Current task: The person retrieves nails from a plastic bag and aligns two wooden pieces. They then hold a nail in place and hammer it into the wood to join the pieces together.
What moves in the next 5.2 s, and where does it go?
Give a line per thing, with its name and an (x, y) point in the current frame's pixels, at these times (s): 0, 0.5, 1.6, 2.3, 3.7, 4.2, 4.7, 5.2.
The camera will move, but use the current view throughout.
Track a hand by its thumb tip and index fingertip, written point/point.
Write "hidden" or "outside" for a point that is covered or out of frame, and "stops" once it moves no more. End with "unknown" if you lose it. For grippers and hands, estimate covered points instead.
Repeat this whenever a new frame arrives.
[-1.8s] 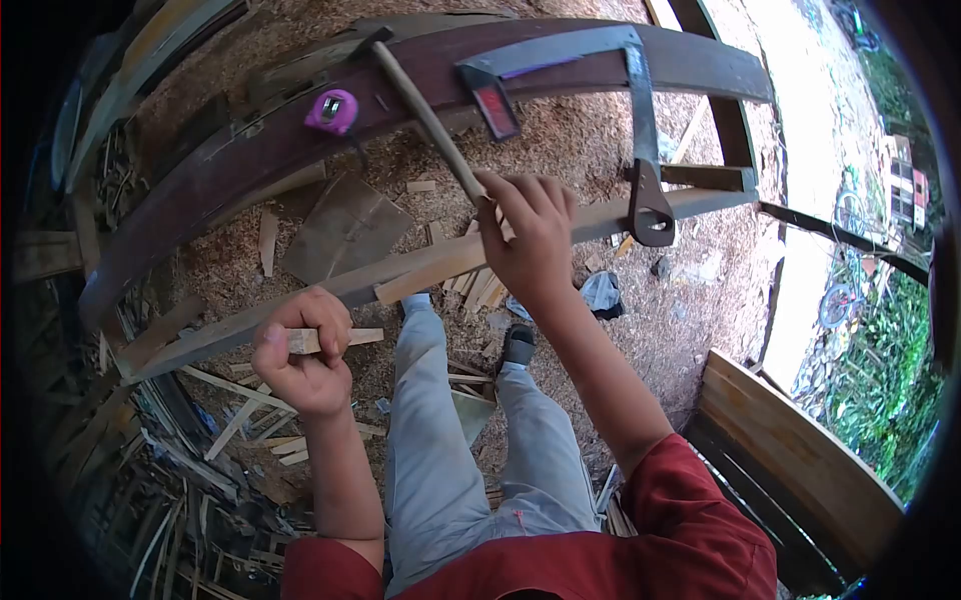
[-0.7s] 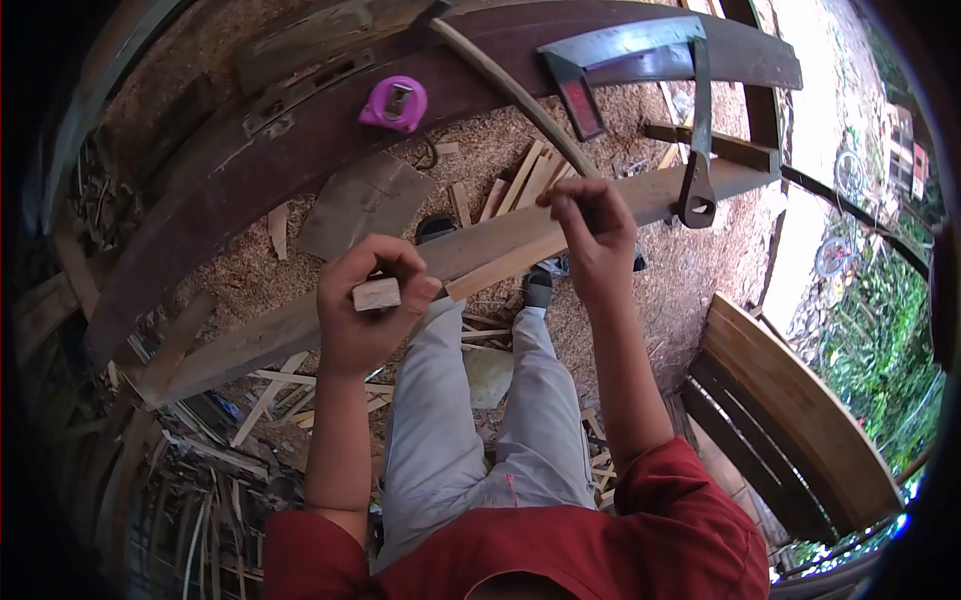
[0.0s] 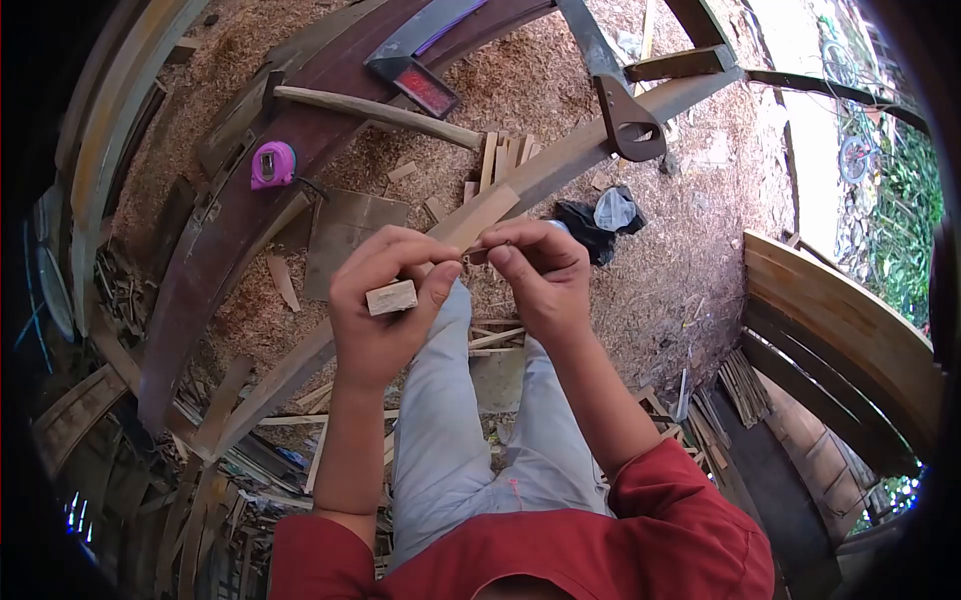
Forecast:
thick pale wooden stick: (392, 297) (417, 274) (451, 239) (457, 247) (486, 237) stops
translucent white plastic bag: (614, 208) (614, 208) (614, 208) (614, 208) (614, 208) (614, 208) (614, 208) (658, 228)
black plastic bag of nails: (631, 217) (631, 217) (631, 217) (631, 217) (631, 217) (631, 217) (631, 217) (653, 238)
small metal nail: (475, 250) (545, 223) (584, 183) hidden hidden hidden hidden hidden
left hand: (452, 265)/(446, 258) (448, 285)/(443, 249) (537, 218)/(522, 193) (542, 214)/(519, 189) (626, 248)/(604, 200) (642, 294)/(624, 252) (610, 214)/(607, 205) (656, 205)/(652, 208)
right hand: (494, 254)/(488, 238) (551, 221)/(544, 214) (583, 190)/(588, 182) (607, 248)/(607, 248) (626, 269)/(628, 269) (602, 271)/(605, 265) (649, 230)/(665, 227) (660, 244)/(663, 238)

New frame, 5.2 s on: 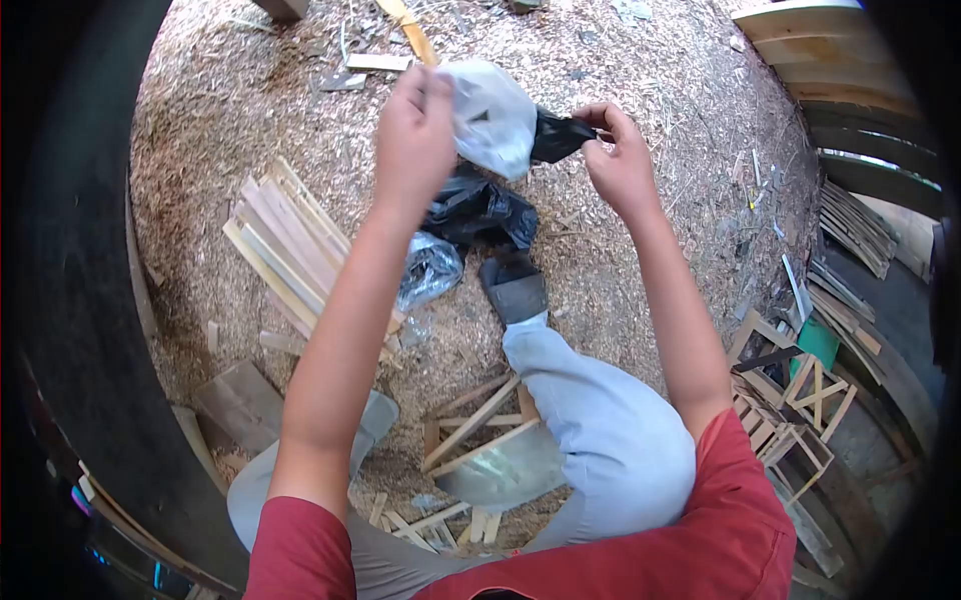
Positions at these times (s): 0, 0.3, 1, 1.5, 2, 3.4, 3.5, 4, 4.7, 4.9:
translucent white plastic bag: (488, 117) (512, 150) (506, 152) (587, 114) (631, 109) (594, 132) stops
black plastic bag of nails: (553, 135) (476, 115) (476, 115) (507, 130) (521, 141) (521, 137) (521, 137) (496, 128) stops
left hand: (434, 73)/(448, 87) (492, 131)/(478, 153) (504, 127)/(502, 126) (476, 141)/(457, 137) (475, 161)/(465, 173) (475, 153)/(463, 126) (487, 142)/(483, 107) (475, 119)/(484, 82) (460, 125)/(491, 98) (457, 124)/(488, 91)
right hand: (578, 134)/(579, 115) (534, 120)/(530, 119) (518, 148)/(503, 126) (622, 91)/(603, 73) (667, 93)/(655, 75) (640, 95)/(669, 74) (604, 94)/(644, 56) (511, 121)/(497, 109) (515, 132)/(509, 103) (498, 118)/(504, 109)

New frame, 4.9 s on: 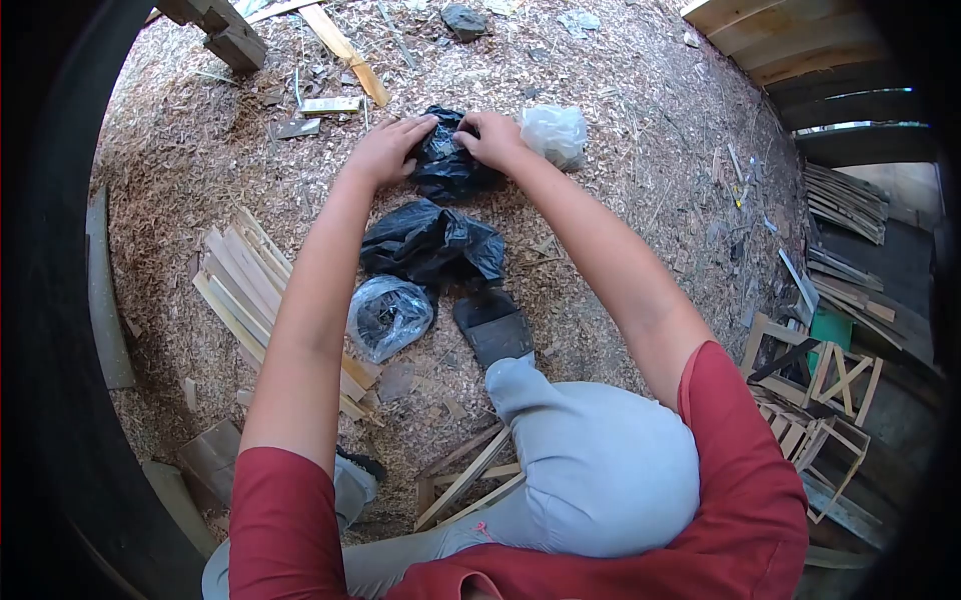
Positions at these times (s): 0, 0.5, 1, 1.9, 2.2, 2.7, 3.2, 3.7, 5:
flat tan wooden slat: hidden hidden hidden hidden (100, 531) (100, 531) (110, 541) (121, 564) hidden
black plastic bag of nails: (449, 154) (444, 161) (441, 160) (410, 176) stops
small metal nails: hidden hidden hidden (363, 116) (176, 217) hidden hidden hidden hidden
left hand: (411, 157)/(438, 118) (422, 180)/(433, 137) (421, 147)/(421, 130) (354, 124)/(349, 115) (168, 242)/(156, 244) unknown
right hand: (452, 145)/(458, 137) (456, 150)/(458, 144) (459, 135)/(460, 133) (377, 122)/(379, 110) (197, 206)/(181, 201) unknown

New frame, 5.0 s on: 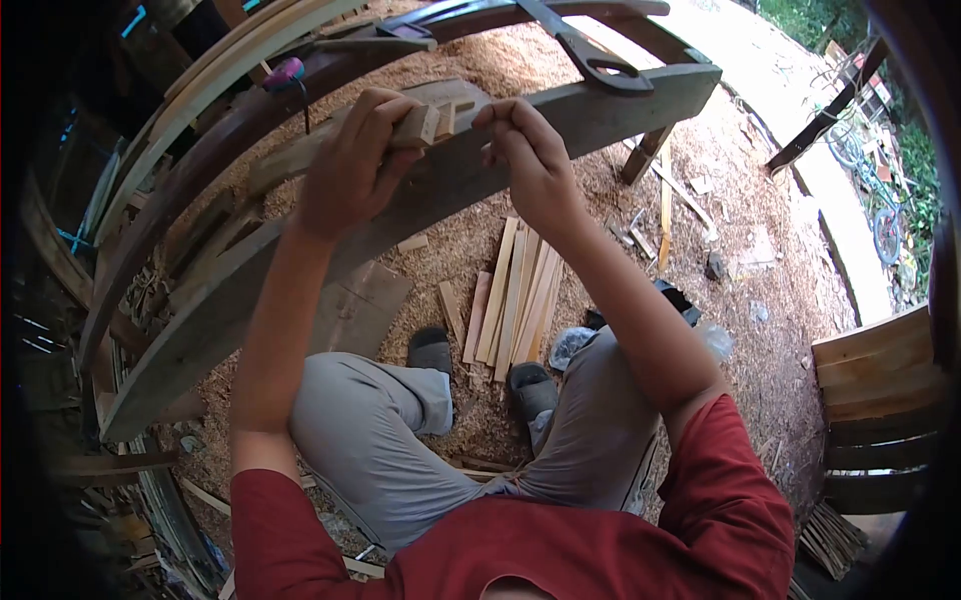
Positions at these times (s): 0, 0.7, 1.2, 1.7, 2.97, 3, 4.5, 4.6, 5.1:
thick pale wooden stick: (402, 129) (420, 136) (330, 129) (296, 98) (262, 127) (262, 126) (309, 130) (309, 135) (317, 116)
flat tan wooden slat: (435, 123) (465, 157) (354, 86) (318, 55) (318, 6) (354, 1) outside outside outside
left hand: (421, 146)/(415, 104) (413, 156)/(426, 116) (299, 123)/(284, 69) (268, 109)/(241, 63) (199, 116)/(183, 74) (196, 118)/(179, 77) (242, 38)/(236, 5) (236, 39)/(230, 6) (262, 20)/outside
right hand: (498, 121)/(478, 126) (471, 145)/(483, 106) (335, 97)/(332, 66) (251, 73)/(257, 43) unknown

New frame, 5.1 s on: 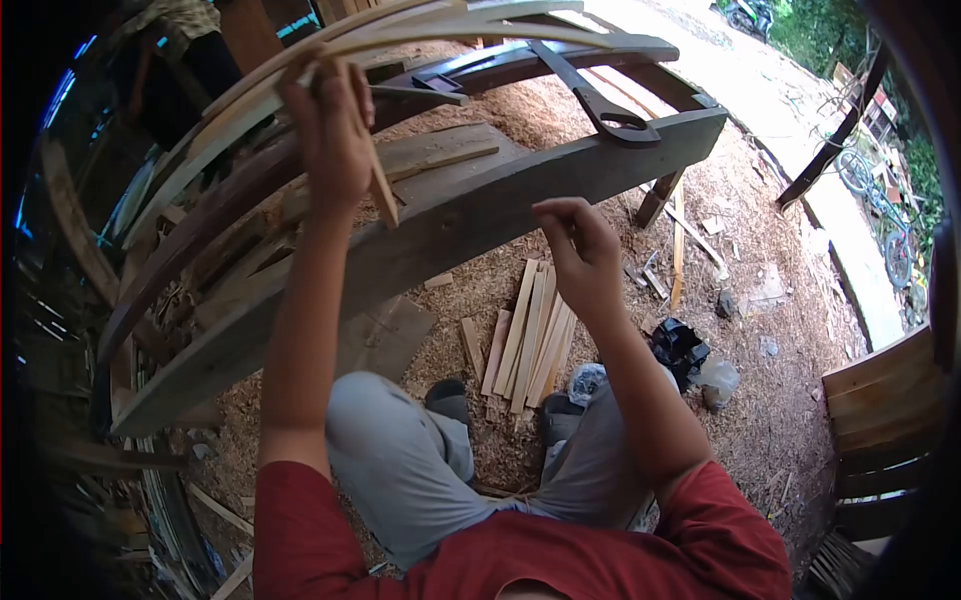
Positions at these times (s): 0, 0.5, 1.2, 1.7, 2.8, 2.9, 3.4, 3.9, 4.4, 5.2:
thick pale wooden stick: (368, 162) (372, 92) (350, 48) (355, 79) (354, 66) (354, 63) (359, 59) (362, 55) (348, 45) (314, 55)
flat tan wooden slat: (473, 31) (463, 52) outside (419, 18) (410, 11) (411, 8) (409, 5) (414, 9) (400, 5) (372, 5)
small metal nails: hidden hidden hidden hidden hidden hidden hidden (377, 27) (362, 31) (323, 43)
left hand: (331, 78)/(324, 48) (324, 68)/(321, 45) (356, 52)/(350, 43) (400, 65)/(396, 44) (371, 40)/(386, 58) (370, 39)/(384, 56) (380, 50)/(371, 49) (375, 39)/(384, 49) (361, 34)/(363, 38) (326, 45)/(334, 44)
right hand: (546, 221)/(540, 213) (529, 222)/(533, 204) (372, 3)/outside (401, 24)/(401, 7) (378, 32)/(378, 11) (377, 31)/(378, 12) (379, 21)/(380, 3) (380, 33)/(382, 15) (368, 37)/(367, 19) (330, 46)/(326, 23)

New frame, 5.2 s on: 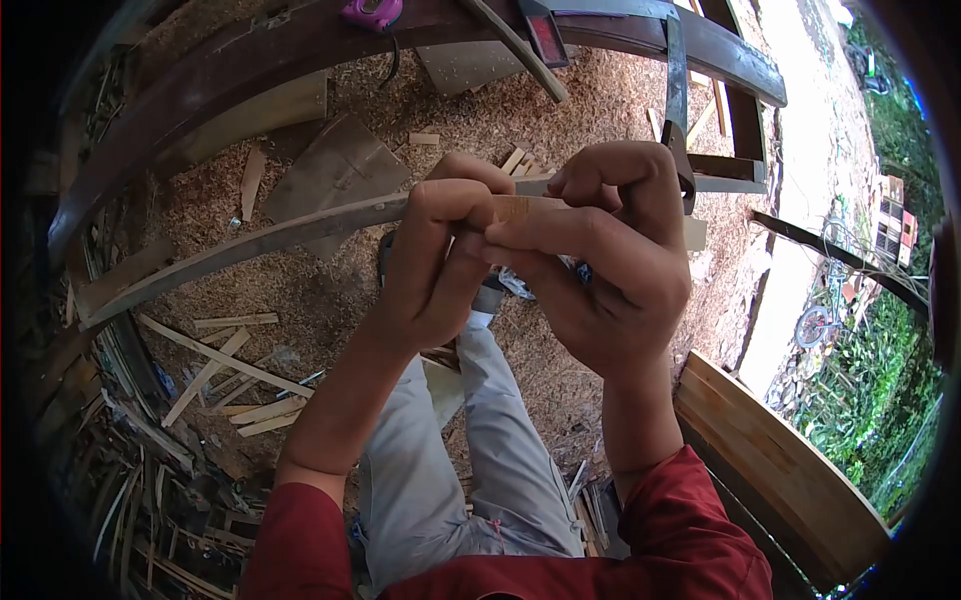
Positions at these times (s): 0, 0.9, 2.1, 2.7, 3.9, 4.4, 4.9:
hammer with wooden handle: (506, 36) (506, 36) (596, 97) (810, 186) (623, 27) (605, 34) (583, 49)
thick pale wooden stick: (458, 228) (421, 189) (451, 192) (463, 193) (510, 199) (496, 200) (494, 200)
flat tan wooden slat: (589, 225) (545, 117) (592, 136) (629, 151) (636, 179) (632, 157) (627, 146)
small metal nails: (483, 238) (319, 190) (413, 175) (471, 179) (562, 186) (550, 182) (538, 191)
left hand: (485, 233)/(493, 209) (324, 193)/(326, 174) (415, 180)/(409, 159) (465, 189)/(477, 169) (553, 217)/(532, 160) (549, 231)/(515, 161) (545, 226)/(510, 163)
right hand: (495, 254)/(507, 228) (628, 156)/(643, 143) (590, 209)/(594, 188) (753, 247)/(745, 222) (586, 184)/(591, 177) (576, 181)/(580, 175) (551, 196)/(560, 186)

